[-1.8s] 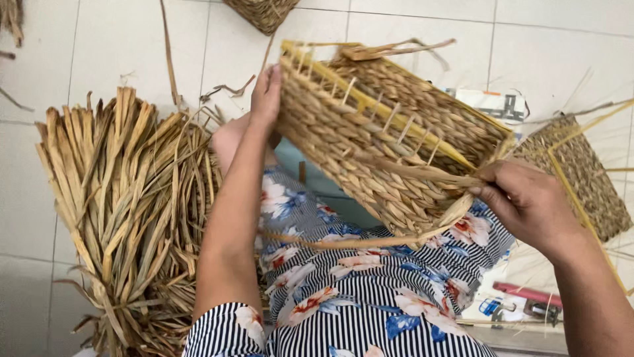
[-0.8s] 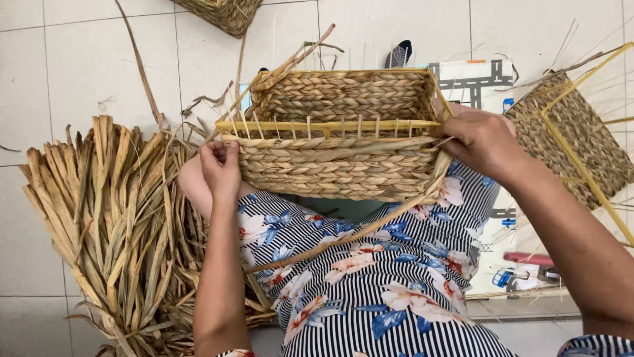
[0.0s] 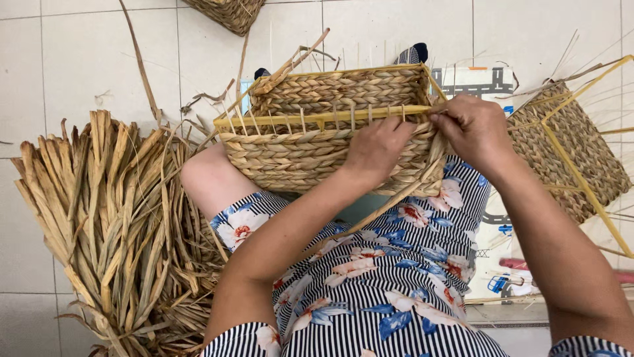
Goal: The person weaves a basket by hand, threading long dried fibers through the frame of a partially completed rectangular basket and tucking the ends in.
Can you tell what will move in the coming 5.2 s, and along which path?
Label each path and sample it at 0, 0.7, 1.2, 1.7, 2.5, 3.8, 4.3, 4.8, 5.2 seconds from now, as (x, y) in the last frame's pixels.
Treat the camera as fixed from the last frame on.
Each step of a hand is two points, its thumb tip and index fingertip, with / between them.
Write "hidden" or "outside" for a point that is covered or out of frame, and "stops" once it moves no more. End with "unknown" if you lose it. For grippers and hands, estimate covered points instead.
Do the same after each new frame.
partly woven rectangular basket: (332, 132) (332, 139) (331, 134) (328, 136) (322, 135) (324, 142) (322, 149) (331, 142) (314, 147)
thin tapered dried fiber strand: (371, 217) (288, 156) (308, 108) (307, 147) (291, 153) (306, 205) (336, 209) (331, 206) (316, 213)
wide flat dried fiber strand: hidden hidden hidden hidden hidden hidden hidden (233, 234) (188, 207)
short dried fiber strand: (381, 129) (398, 129) (377, 147) (380, 160) hidden hidden hidden hidden hidden
left hand: (401, 136)/(405, 133) (360, 128)/(363, 124) (396, 146)/(396, 137) (413, 158)/(401, 156) (365, 149)/(374, 137) (361, 143)/(358, 136) (277, 269)/(278, 271) (228, 228)/(225, 225) (195, 216)/(192, 209)
right hand: (433, 117)/(432, 112) (425, 122)/(431, 122) (409, 129)/(414, 125) (403, 139)/(410, 133) (404, 120)/(404, 121) (383, 136)/(385, 133) (389, 128)/(389, 126) (422, 117)/(421, 106) (389, 123)/(387, 123)

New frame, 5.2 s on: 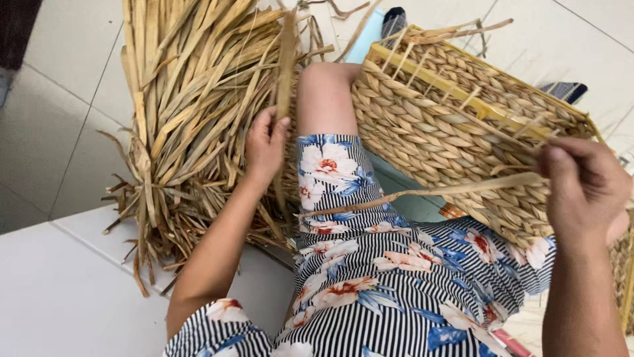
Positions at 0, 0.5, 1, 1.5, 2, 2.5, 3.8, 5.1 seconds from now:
partly woven rectangular basket: (471, 129) (481, 125) (496, 125) (476, 128) (476, 123) (473, 123) (475, 125) (485, 130)
thin tapered dried fiber strand: (421, 192) (421, 192) (421, 192) (508, 180) (528, 175) (473, 181) (453, 71) (425, 104)
wide flat dried fiber strand: (283, 109) (399, 148) (387, 143) (408, 135) (402, 141) (404, 141) (448, 160) (465, 179)
left hand: (286, 122)/(284, 113) (392, 158)/(398, 137) (494, 185)/(522, 125) (530, 164)/(532, 160) (538, 154)/(540, 149) (504, 185)/(514, 175) (528, 140)/(526, 146) (492, 144)/(497, 137)
right hand: (564, 152)/(562, 150) (572, 177)/(583, 119) (538, 148)/(537, 150) (552, 169)/(559, 166) (563, 161)/(566, 157) (562, 153)/(562, 153) (539, 157)/(547, 155) (529, 149)/(533, 144)

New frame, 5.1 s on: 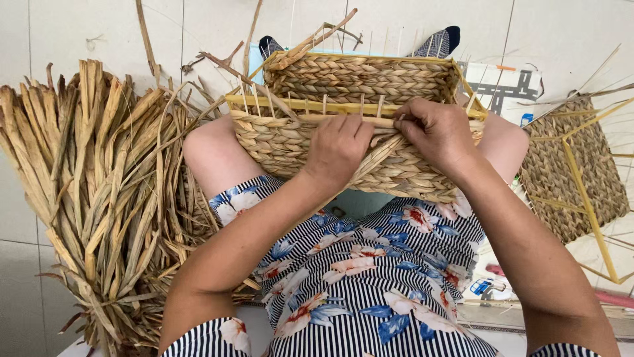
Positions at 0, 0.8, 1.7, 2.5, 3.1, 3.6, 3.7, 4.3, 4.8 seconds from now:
thin tapered dried fiber strand: (302, 118) (302, 118) (293, 116) (321, 163) (322, 196) (366, 150) (366, 147) (278, 132) (270, 86)
wide flat dried fiber strand: (362, 171) (380, 160) (268, 133) (262, 85) (255, 126) (271, 138) (273, 138) (251, 134) (265, 192)
left hand: (366, 134)/(365, 127) (379, 144)/(375, 147) (362, 126)/(372, 111) (361, 136)/(364, 129) (358, 127)/(359, 110) (379, 163)/(362, 150) (367, 156)/(361, 147) (342, 120)/(348, 119) (342, 166)/(343, 164)
right hand: (399, 124)/(400, 119) (398, 133)/(399, 121) (391, 122)/(396, 112) (389, 129)/(397, 127) (376, 140)/(374, 126) (381, 114)/(384, 109) (383, 116)/(384, 109) (356, 126)/(368, 119) (371, 122)/(380, 116)

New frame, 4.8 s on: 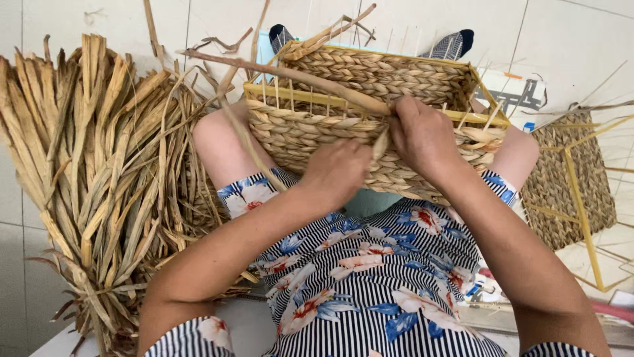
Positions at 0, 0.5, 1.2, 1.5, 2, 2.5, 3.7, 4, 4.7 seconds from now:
partly woven rectangular basket: (371, 119) (372, 118) (373, 118) (375, 119) (374, 120) (373, 121) (378, 115) (384, 122) (386, 122)
thin tapered dried fiber strand: (292, 75) (300, 68) (305, 91) (304, 127) (296, 122) (356, 121) (350, 149) stops
wide flat dried fiber strand: (277, 183) (266, 201) (311, 206) (310, 209) (267, 166) (263, 118) (320, 92) (308, 71) (311, 117)
left hand: (356, 163)/(358, 161) (384, 144)/(379, 138) (356, 123)/(355, 120) (324, 127)/(330, 121) (349, 147)/(350, 135) (337, 118)/(334, 118) (379, 102)/(376, 98) (367, 112)/(383, 117) (365, 116)/(368, 117)
right hand: (391, 120)/(401, 115) (384, 114)/(393, 106) (387, 113)/(389, 110) (387, 112)/(389, 111) (387, 110)/(389, 107) (366, 131)/(375, 122) (377, 139)/(386, 118) (373, 139)/(378, 122) (378, 135)/(380, 123)

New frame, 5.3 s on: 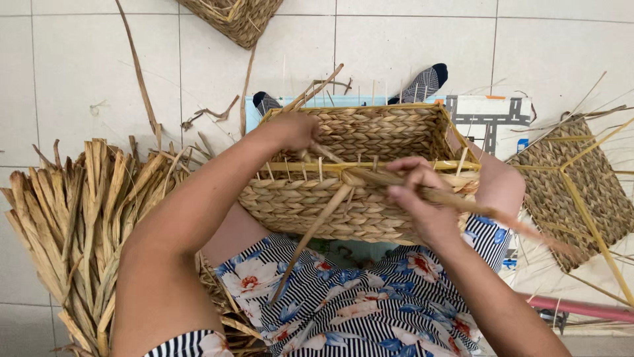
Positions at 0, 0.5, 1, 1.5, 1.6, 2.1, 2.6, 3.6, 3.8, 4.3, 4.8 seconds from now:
partly woven rectangular basket: (359, 172) (361, 167) (353, 168) (351, 168) (352, 169) (355, 167) (346, 165) (345, 176) (350, 172) (386, 189) (381, 174)
thin tapered dried fiber strand: (307, 238) (307, 238) (307, 238) (307, 238) (307, 238) (307, 238) (320, 268) (368, 274) stops
wide flat dried fiber strand: (441, 197) (395, 188) (248, 133) (252, 79) (258, 87) (257, 150) (292, 179) (220, 217) (207, 200) (268, 234) (291, 252)
left hand: (317, 145)/(310, 152) (333, 149)/(338, 154) (234, 100)/(211, 89) (307, 157)/(318, 157) (306, 161)/(318, 162) (327, 133)/(325, 145) (329, 213)/(330, 204) (255, 189)/(260, 192) (222, 176)/(220, 159) (275, 212)/(282, 183) (286, 239)/(274, 208)
right hand: (387, 193)/(401, 201) (393, 187)/(388, 190) (397, 186)/(394, 180) (344, 199)/(343, 188) (340, 199)/(337, 187) (302, 190)/(304, 176) (341, 220)/(348, 204) (322, 163)/(319, 152) (324, 162)/(332, 163) (390, 161)/(387, 153) (379, 165)/(379, 162)

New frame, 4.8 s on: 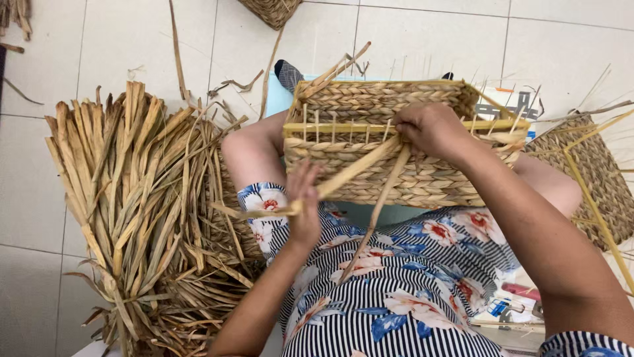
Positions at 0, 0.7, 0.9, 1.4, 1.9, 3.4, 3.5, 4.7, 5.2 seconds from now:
partly woven rectangular basket: (398, 142) (399, 134) (402, 130) (397, 133) (400, 128) stops
thin tapered dried fiber strand: (376, 212) (376, 212) (376, 212) (389, 190) (368, 153) hidden hidden hidden (364, 137)
wide flat dried fiber strand: (312, 196) (326, 173) (320, 173) (313, 165) (313, 165) (295, 138) (290, 126) (306, 127) (289, 139)
left hand: (308, 184)/(299, 158) (391, 181)/(391, 171) (403, 149)/(414, 136) (406, 159)/(406, 150) (407, 135)/(407, 131) (352, 133)/(356, 123) (339, 129)/(344, 121) (377, 133)/(379, 118) (360, 136)/(350, 124)
right hand: (398, 130)/(398, 129) (411, 119)/(410, 118) (415, 117)/(416, 121) (428, 148)/(425, 140) (413, 142)/(403, 125) (394, 115)/(389, 112) (394, 116)/(392, 111) (369, 133)/(378, 126) (377, 119)/(373, 116)

